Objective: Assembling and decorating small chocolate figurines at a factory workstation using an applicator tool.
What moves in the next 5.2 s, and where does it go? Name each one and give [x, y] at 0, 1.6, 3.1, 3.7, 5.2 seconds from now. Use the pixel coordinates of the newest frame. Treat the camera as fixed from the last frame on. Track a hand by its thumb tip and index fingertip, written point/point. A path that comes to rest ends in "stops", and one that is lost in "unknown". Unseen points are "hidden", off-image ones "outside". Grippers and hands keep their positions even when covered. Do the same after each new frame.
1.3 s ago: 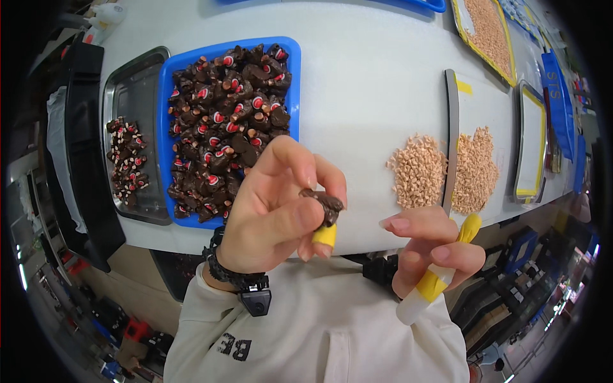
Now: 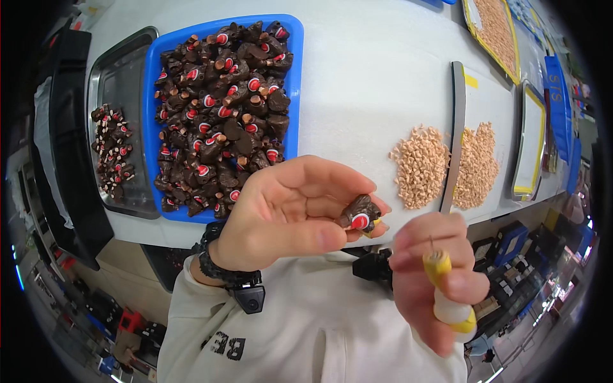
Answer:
small brown figurine with red emblem: [359, 214] [356, 211] [371, 267] [371, 268] [359, 218]
white applicator bottle with yellow tape: [450, 299] [437, 282] [447, 246] [445, 247] [435, 268]
tiny beige figurine part: hidden hidden [391, 202] [391, 201] [379, 213]
left hand: [333, 233]/[358, 168] [327, 232]/[355, 174] [352, 287]/[388, 193] [351, 288]/[385, 190] [342, 250]/[354, 193]
right hand: [431, 363]/[455, 278] [455, 340]/[413, 245] [394, 210]/[443, 213] [395, 208]/[431, 216] [370, 223]/[410, 236]

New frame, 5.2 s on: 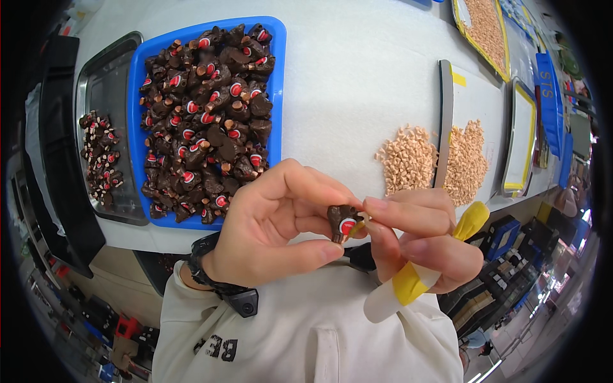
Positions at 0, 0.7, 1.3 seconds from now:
small brown figurine with red emblem: [343, 222] [323, 211] [342, 250]
white applicator bottle with yellow tape: [421, 271] [405, 277] [510, 249]
tiny beige figurine part: [363, 216] [335, 203] [349, 243]
left hand: [327, 255]/[337, 197] [323, 232]/[332, 182] [332, 273]/[360, 205]
right hand: [355, 226]/[394, 240] [397, 233]/[413, 234] [492, 216]/[515, 226]

